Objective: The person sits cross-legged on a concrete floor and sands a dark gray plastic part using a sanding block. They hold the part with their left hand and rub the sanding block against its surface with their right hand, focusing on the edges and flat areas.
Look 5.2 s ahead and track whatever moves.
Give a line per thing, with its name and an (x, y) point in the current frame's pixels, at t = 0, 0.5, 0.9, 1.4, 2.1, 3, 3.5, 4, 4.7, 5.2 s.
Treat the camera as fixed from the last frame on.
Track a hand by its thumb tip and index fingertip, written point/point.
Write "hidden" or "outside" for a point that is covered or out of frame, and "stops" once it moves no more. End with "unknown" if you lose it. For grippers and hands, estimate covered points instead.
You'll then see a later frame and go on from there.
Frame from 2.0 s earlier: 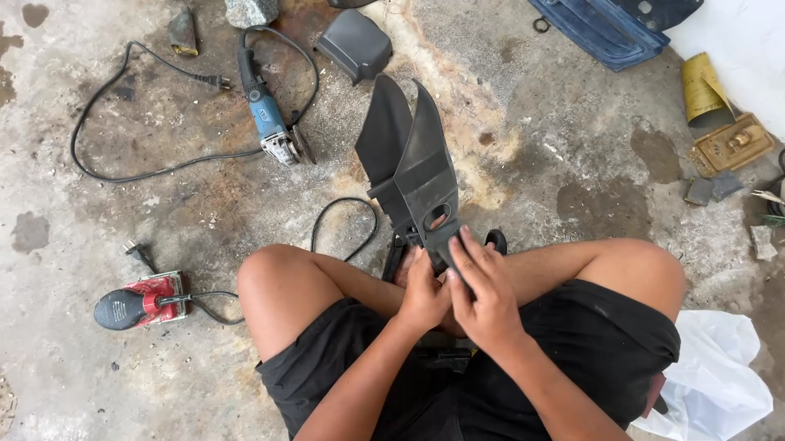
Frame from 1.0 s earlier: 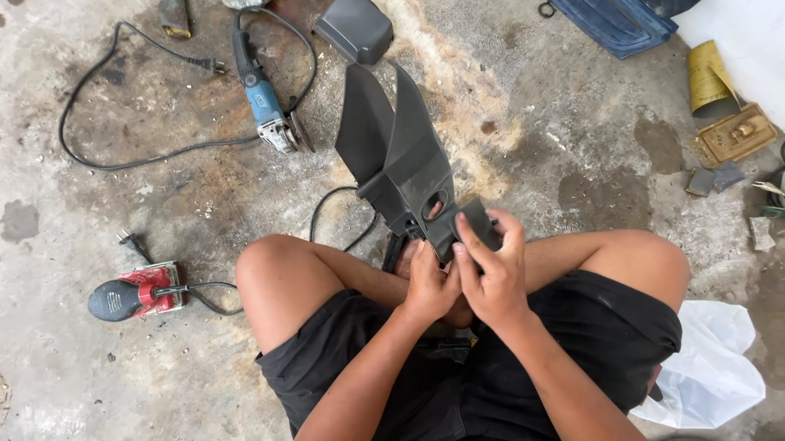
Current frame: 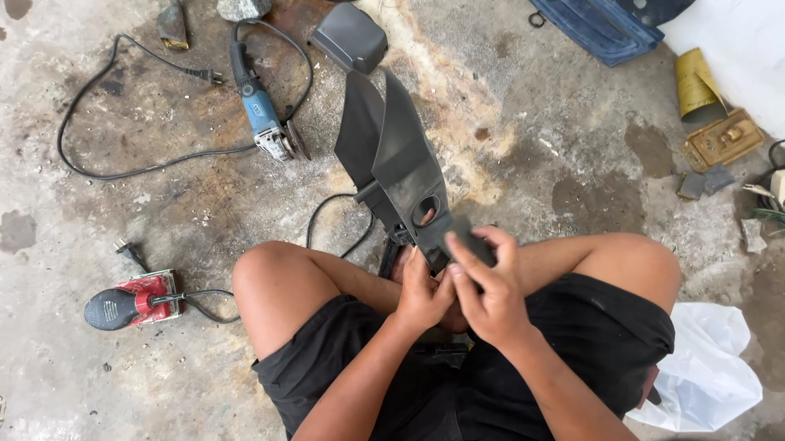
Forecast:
dark gray plastic part with round hole: (395, 167) (410, 178) (404, 172) (429, 180) (487, 221) (484, 322) (473, 312) (406, 370) (437, 406) (435, 402)
gray sanding block: (471, 245) (496, 223) (501, 229) (484, 240) (486, 272) (548, 256) (539, 295) (498, 371) (538, 368) (541, 366)
left hand: (455, 259)/(453, 242) (454, 259)/(452, 245) (448, 262)/(443, 245) (457, 274)/(450, 260) (468, 312)/(462, 306) (409, 360)/(454, 338) (414, 229)/(423, 224) (476, 271)/(482, 297) (520, 307)/(526, 343) (516, 303)/(528, 337)
right hand: (458, 265)/(449, 238) (492, 235)/(484, 209) (508, 243)/(500, 212) (490, 258)/(481, 226) (475, 297)/(462, 269) (548, 276)/(539, 242) (542, 297)/(528, 268) (512, 403)/(472, 356) (533, 398)/(514, 359) (534, 392)/(516, 357)

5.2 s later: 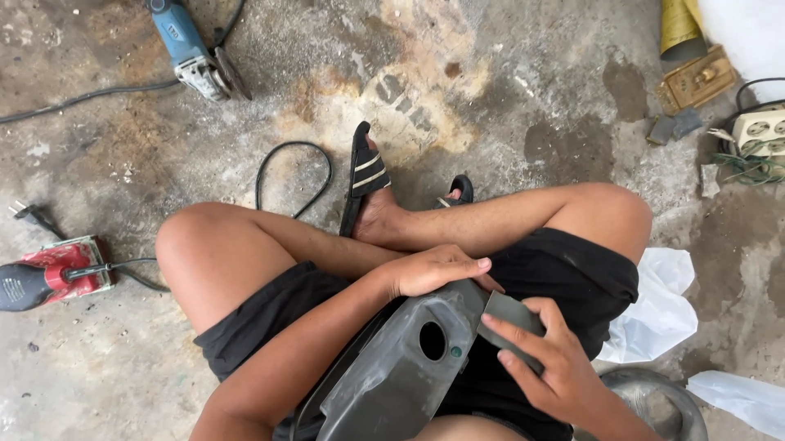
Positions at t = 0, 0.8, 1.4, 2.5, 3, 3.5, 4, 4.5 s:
dark gray plastic part with round hole: (402, 370) (401, 373) (394, 361) (390, 362) stops
gray sanding block: (513, 326) (510, 330) (490, 304) (470, 322) (483, 313) (467, 333) (464, 335) (488, 322)
left hand: (490, 264)/(500, 297) (490, 268)/(501, 293) (468, 236)/(491, 277) (467, 234)/(489, 282) (464, 233)/(486, 281) (465, 230)/(486, 279) (464, 237)/(486, 285) (459, 231)/(481, 277)
right hand: (505, 352)/(487, 318) (498, 361)/(483, 327) (486, 330)/(476, 296) (467, 354)/(453, 319) (484, 354)/(467, 315) (471, 366)/(447, 331) (465, 367)/(443, 332) (497, 353)/(473, 316)

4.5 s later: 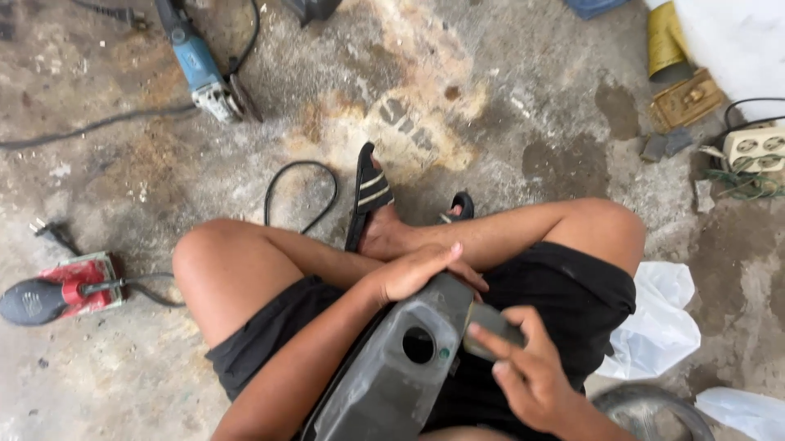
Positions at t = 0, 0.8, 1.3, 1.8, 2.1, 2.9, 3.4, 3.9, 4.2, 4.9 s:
dark gray plastic part with round hole: (392, 367) (398, 367) (395, 363) (398, 366) (404, 367) (407, 367) (405, 366) (397, 366) (398, 365) (401, 163)
gray sanding block: (491, 333) (515, 279) (512, 302) (490, 352) (487, 347) (498, 321) (498, 339) (490, 362) (494, 352) (553, 258)
left hand: (462, 245)/(484, 290) (466, 249)/(485, 298) (459, 239)/(485, 286) (467, 252)/(487, 291) (470, 258)/(480, 295) (477, 260)/(485, 286) (475, 266)/(482, 289) (474, 262)/(480, 297) (473, 262)/(484, 288) (314, 156)/(316, 195)
right hand: (500, 363)/(476, 327) (517, 295)/(503, 270) (527, 325)/(506, 293) (478, 374)/(474, 316) (487, 361)/(474, 313) (508, 329)/(475, 325) (504, 347)/(480, 308) (497, 376)/(465, 334) (502, 362)/(470, 326) (563, 262)/(527, 246)

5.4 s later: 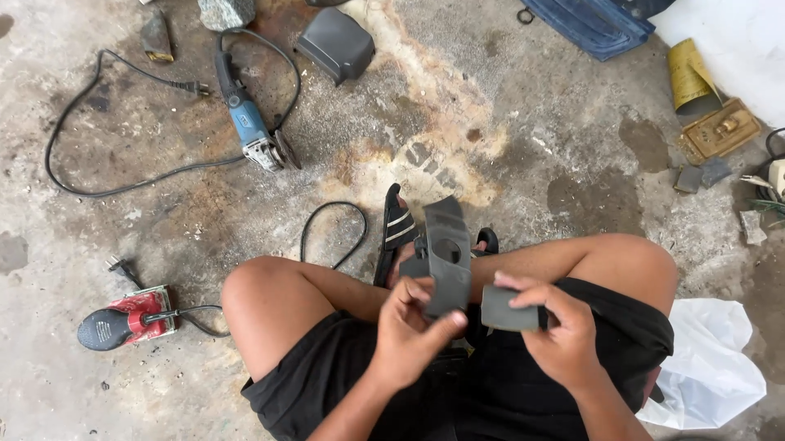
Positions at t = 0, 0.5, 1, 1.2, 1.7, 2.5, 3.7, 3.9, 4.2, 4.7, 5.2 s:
dark gray plastic part with round hole: (445, 255) (483, 333) (462, 323) (460, 323) (457, 325) (458, 332) (455, 324) (456, 332) (456, 321) (459, 321) (463, 324)
gray sanding block: (512, 309) (488, 397) (474, 381) (468, 375) (459, 392) (477, 295) (461, 375) (510, 342) (459, 382) stops
left hand: (460, 318)/(424, 306) (482, 404)/(471, 369) (462, 387)/(463, 376) (457, 384)/(457, 378) (450, 381)/(450, 376) (452, 371)/(452, 366) (452, 397)/(450, 358) (457, 396)/(453, 358) (455, 392)/(450, 353) (456, 396)/(456, 353) (461, 400)/(459, 356)
right hand: (507, 310)/(513, 308) (495, 400)/(477, 387) (488, 385)/(457, 373) (476, 392)/(449, 375) (475, 404)/(437, 390) (491, 300)/(473, 287) (480, 401)/(445, 376) (518, 341)/(498, 321) (485, 401)/(446, 378) (495, 389)/(451, 377) (480, 409)/(451, 375)

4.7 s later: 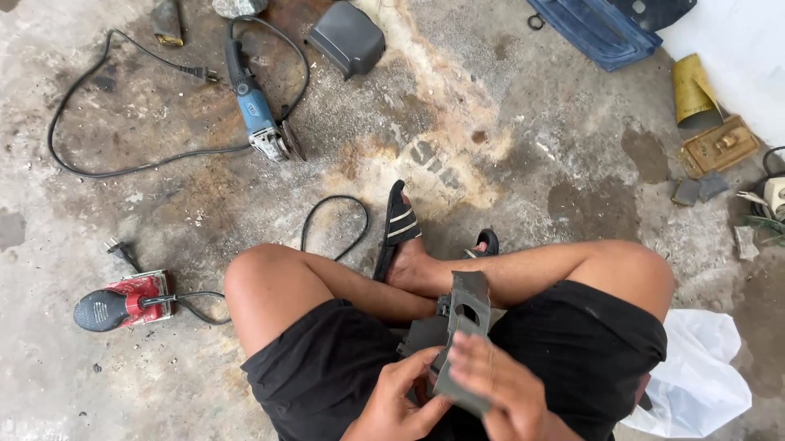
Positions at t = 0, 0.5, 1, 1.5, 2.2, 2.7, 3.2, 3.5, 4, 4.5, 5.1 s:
dark gray plastic part with round hole: (460, 318) (463, 322) (456, 326) (459, 316) (455, 316) (464, 316) (455, 331) (455, 326) (451, 318) (451, 318) (462, 335)
gray sanding block: (464, 374) (461, 376) (562, 345) (465, 367) (450, 388) (463, 357) (446, 382) (454, 326) (449, 326) (444, 365) (531, 313)
left hand: (454, 392)/(455, 349) (459, 396)/(458, 353) (450, 384)/(447, 336) (456, 396)/(454, 356) (439, 382)/(441, 344) (456, 394)/(455, 370) (441, 390)/(444, 359) (448, 380)/(447, 351) (443, 367)/(444, 345) (435, 377)/(441, 343) (461, 405)/(459, 373)
right hand: (492, 386)/(450, 372) (478, 405)/(450, 371) (579, 362)/(558, 332) (480, 392)/(453, 373) (475, 430)/(443, 411) (473, 388)/(452, 365) (451, 411)/(432, 397) (463, 346)/(440, 338) (458, 354)/(435, 338) (456, 396)/(434, 386) (544, 315)/(527, 303)

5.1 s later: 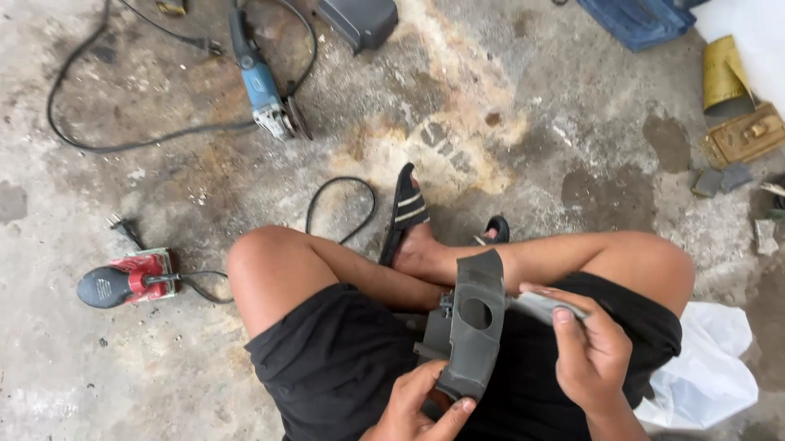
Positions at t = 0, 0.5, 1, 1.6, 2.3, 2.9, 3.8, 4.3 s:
dark gray plastic part with round hole: (472, 326) (471, 319) (465, 314) (461, 311) (464, 312) (466, 319) (471, 318) (461, 316)
gray sanding block: (546, 307) (480, 341) (485, 342) (467, 340) (458, 358) (563, 300) (469, 353) (568, 312)
left hand: (468, 396)/(467, 364) (471, 404)/(467, 378) (470, 383)/(469, 355) (465, 382)/(463, 352) (464, 381)/(456, 365) (460, 379)/(450, 374) (470, 391)/(468, 366) (456, 379)/(453, 367)
right hand: (560, 310)/(542, 297) (497, 382)/(470, 365) (513, 370)/(484, 355) (475, 369)/(456, 350) (484, 380)/(456, 358) (579, 309)/(561, 307) (489, 391)/(463, 366) (583, 284)/(564, 286)

